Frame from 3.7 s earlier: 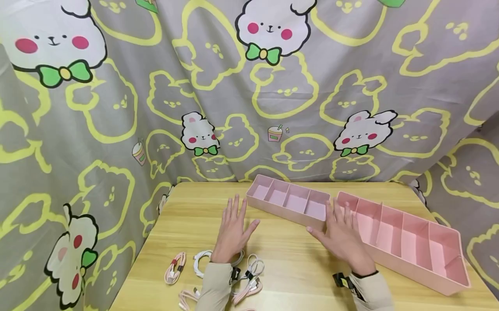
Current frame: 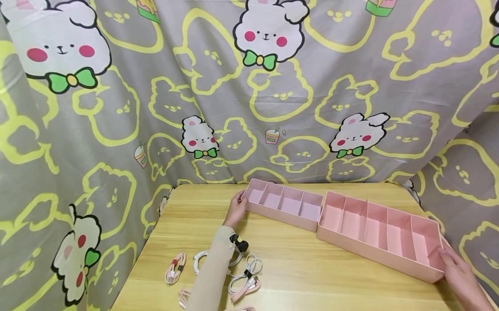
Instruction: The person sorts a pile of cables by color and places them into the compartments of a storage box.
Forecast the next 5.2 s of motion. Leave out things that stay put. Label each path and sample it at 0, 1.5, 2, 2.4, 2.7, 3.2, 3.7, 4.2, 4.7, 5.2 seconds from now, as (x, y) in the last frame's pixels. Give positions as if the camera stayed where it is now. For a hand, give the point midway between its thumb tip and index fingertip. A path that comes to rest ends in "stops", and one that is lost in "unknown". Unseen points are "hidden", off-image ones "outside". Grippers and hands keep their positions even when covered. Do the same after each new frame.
lilac four-compartment storage box: (284, 204) (267, 210) (259, 212) (254, 214) (250, 215) (243, 218) (239, 218) stops
pink five-compartment storage box: hidden hidden hidden hidden (342, 224) (334, 222) stops
left hand: (246, 195) (230, 206) (223, 210) (216, 214) (212, 216) (204, 219) (200, 220) stops

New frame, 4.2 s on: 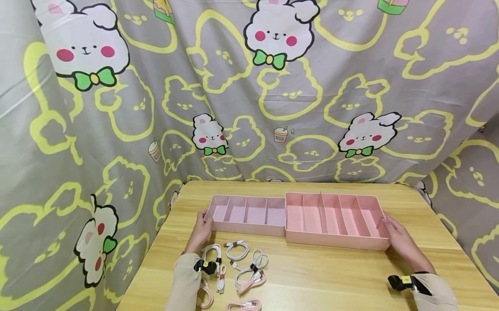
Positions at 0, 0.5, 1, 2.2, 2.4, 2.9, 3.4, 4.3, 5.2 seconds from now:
left hand: (208, 216) (208, 215) (208, 215) (208, 215) (208, 215) (208, 215) (207, 215) (202, 226) (200, 242)
right hand: (387, 215) (387, 214) (387, 215) (372, 220) stops

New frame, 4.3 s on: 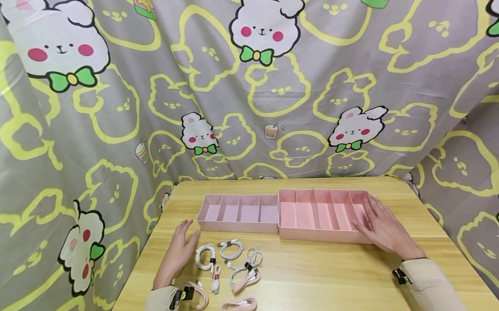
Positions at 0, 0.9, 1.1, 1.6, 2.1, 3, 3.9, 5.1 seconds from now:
coiled white cable with black strap: (206, 257) (206, 257) (206, 257) (206, 257) (206, 257) (206, 257) (203, 257) (206, 245)
left hand: (194, 227) (192, 244) (185, 245) (173, 251) (179, 253) (205, 259) (205, 258) (208, 245)

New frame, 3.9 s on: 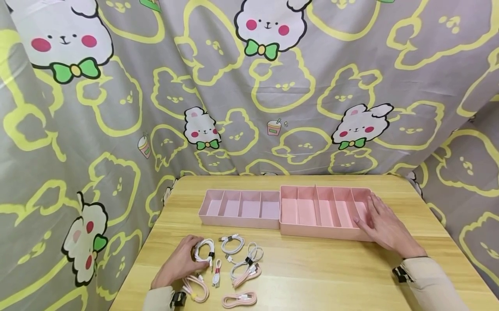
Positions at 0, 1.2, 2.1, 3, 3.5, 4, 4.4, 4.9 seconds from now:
coiled white cable with black strap: (204, 251) (208, 240) (219, 229) (237, 215) (250, 209) (264, 206) (269, 205) (275, 204)
left hand: (207, 253) (209, 240) (220, 230) (238, 217) (253, 210) (266, 208) (273, 206) (278, 206)

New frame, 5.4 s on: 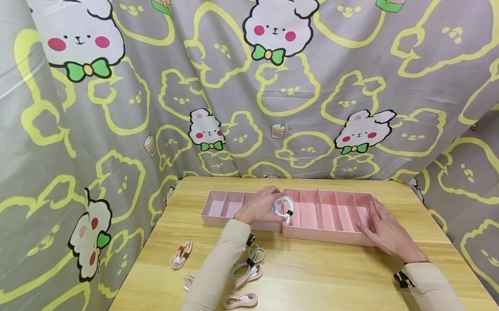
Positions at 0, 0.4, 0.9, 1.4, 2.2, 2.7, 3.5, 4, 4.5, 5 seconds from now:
coiled white cable with black strap: (283, 207) (286, 208) (288, 209) (289, 209) (290, 212) (295, 214) stops
left hand: (286, 209) (288, 211) (289, 211) (291, 211) (291, 210) (287, 209) (262, 205) (249, 211) (239, 223) (237, 231)

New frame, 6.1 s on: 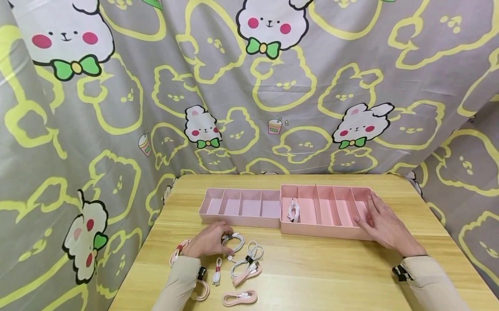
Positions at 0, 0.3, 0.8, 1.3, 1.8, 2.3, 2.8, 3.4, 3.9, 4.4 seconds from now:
coiled grey-white cable with black strap: (233, 243) (234, 242) (234, 239) (237, 234) (240, 230) (243, 227) (247, 222) (250, 218) (254, 215) (260, 209)
left hand: (233, 246) (234, 246) (234, 242) (238, 236) (242, 233) (244, 230) (247, 225) (251, 221) (256, 216) (262, 211)

